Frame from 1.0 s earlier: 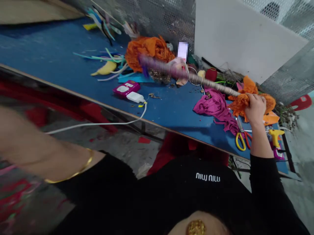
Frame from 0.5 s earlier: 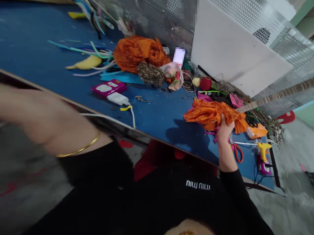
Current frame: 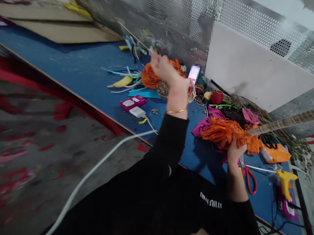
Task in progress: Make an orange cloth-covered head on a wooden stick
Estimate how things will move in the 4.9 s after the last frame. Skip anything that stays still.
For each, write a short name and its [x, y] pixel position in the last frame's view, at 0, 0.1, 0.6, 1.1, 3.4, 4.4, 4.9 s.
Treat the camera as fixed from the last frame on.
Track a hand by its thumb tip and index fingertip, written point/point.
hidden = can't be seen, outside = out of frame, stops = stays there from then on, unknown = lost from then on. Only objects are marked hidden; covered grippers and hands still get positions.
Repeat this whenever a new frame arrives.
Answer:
long wrapped wooden stick: [282, 123] [277, 126] [267, 140] [268, 145] [250, 145] [251, 102] [251, 97]
smartphone with lit screen: [194, 73] [194, 73] [193, 71] [193, 73] [200, 84] [203, 88] [203, 88]
left hand: [165, 57]/[155, 46] [193, 59]/[191, 54] [197, 79]/[187, 72] [198, 81]/[185, 76] [201, 90]/[192, 80] [230, 144]/[229, 126] [233, 129]/[229, 128]
right hand: [234, 135]/[235, 134] [234, 135]/[235, 134] [234, 138]/[238, 136] [234, 141]/[238, 138] [231, 141]/[234, 139] [222, 136]/[232, 128] [233, 139]/[238, 133]

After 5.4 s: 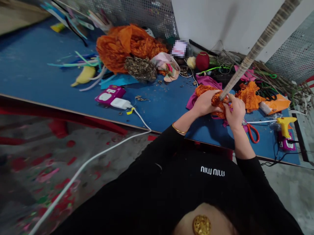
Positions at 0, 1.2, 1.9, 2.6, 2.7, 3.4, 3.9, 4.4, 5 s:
long wrapped wooden stick: [256, 50] [239, 67] [247, 54] [233, 56] [234, 60] [225, 67] [224, 69] [213, 68] [218, 69]
crinkled orange cloth head: [216, 101] [211, 105] [210, 101] [207, 104] [206, 104] [211, 107] [211, 106] [209, 105] [204, 102]
left hand: [221, 109]/[223, 93] [219, 103]/[216, 101] [188, 84]/[187, 80] [224, 92]/[225, 85] [225, 96]/[225, 91] [217, 100]/[212, 97] [215, 101]/[211, 103] [214, 102]/[213, 101] [198, 90]/[193, 92]
right hand: [224, 102]/[225, 94] [216, 103]/[217, 96] [221, 89]/[218, 91] [218, 95]/[214, 92] [217, 99]/[214, 93] [208, 106]/[214, 93] stops

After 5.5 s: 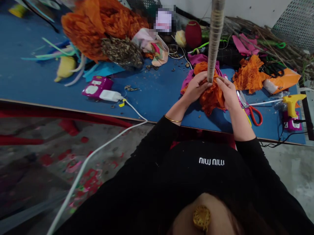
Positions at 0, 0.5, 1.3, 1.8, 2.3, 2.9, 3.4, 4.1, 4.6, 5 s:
long wrapped wooden stick: [214, 39] [218, 40] [222, 37] [222, 34] [231, 35] [226, 33] [205, 37] [230, 34] [230, 39] [222, 33]
crinkled orange cloth head: [210, 93] [208, 92] [207, 88] [209, 93] [204, 85] [208, 89] [204, 88] [206, 87] [205, 85] [212, 92]
left hand: [213, 84]/[214, 78] [215, 87]/[214, 76] [216, 87]/[212, 74] [211, 98]/[207, 75] [202, 98]/[198, 97] [209, 83]/[210, 81] [207, 93]/[201, 90] [218, 81]/[212, 70] [217, 85]/[216, 79] [216, 86]/[213, 81]
right hand: [213, 80]/[211, 77] [214, 81]/[215, 80] [212, 85]/[212, 74] [214, 82]/[212, 74] [216, 82]/[214, 74] [216, 84]/[213, 75] [211, 86]/[209, 75] [216, 87]/[214, 77] [213, 89]/[214, 78] [248, 93]/[253, 84]

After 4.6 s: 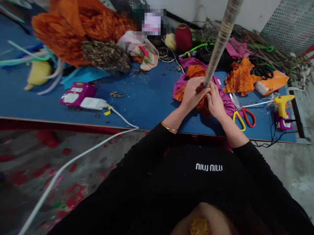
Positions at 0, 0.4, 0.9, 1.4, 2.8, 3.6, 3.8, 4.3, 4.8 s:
long wrapped wooden stick: [220, 42] [212, 37] [224, 25] [222, 34] [181, 50] [181, 52] [185, 54] [200, 55] [217, 51]
crinkled orange cloth head: [197, 88] [205, 96] [205, 95] [203, 95] [200, 92] [200, 92] [200, 93] [201, 94] [199, 91]
yellow hot glue gun: [283, 103] [283, 103] [283, 99] outside [223, 95] [223, 99] [223, 100] [220, 104] [218, 104]
left hand: [209, 88]/[208, 82] [209, 89]/[206, 84] [210, 92]/[207, 83] [209, 96]/[205, 83] [207, 104]/[198, 83] [206, 106]/[198, 83] [206, 106]/[198, 84] [208, 105]/[200, 83] [210, 103]/[202, 81]
right hand: [206, 93]/[207, 81] [240, 96]/[245, 87] [277, 109]/[286, 105] [301, 102]/[308, 101] [216, 100]/[213, 100] [216, 105]/[215, 104] [215, 105]/[216, 107] [214, 108]/[220, 112] [215, 109]/[220, 110]

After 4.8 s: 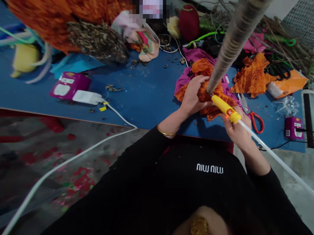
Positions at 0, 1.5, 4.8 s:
long wrapped wooden stick: [232, 44] [221, 43] [258, 14]
yellow hot glue gun: [227, 110] [234, 109] [233, 91]
right hand: [222, 114]/[227, 114] [224, 114]/[224, 116] [222, 96]/[224, 91]

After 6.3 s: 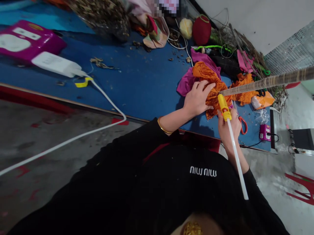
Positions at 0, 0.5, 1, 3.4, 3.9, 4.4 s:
long wrapped wooden stick: [267, 83] [268, 81] [270, 79] [269, 83] [279, 54] [254, 52]
yellow hot glue gun: [224, 108] [228, 111] [227, 111] [241, 84] [238, 99] [227, 108]
left hand: [218, 106]/[213, 84] [213, 108]/[212, 84] [216, 108]/[211, 84] [210, 107]/[213, 83] [214, 107]/[210, 82] [211, 105]/[209, 82]
right hand: [219, 112]/[225, 115] [222, 114]/[228, 118] [222, 113]/[226, 117] [238, 87]/[243, 94] [235, 100]/[231, 110] [223, 112]/[224, 112]

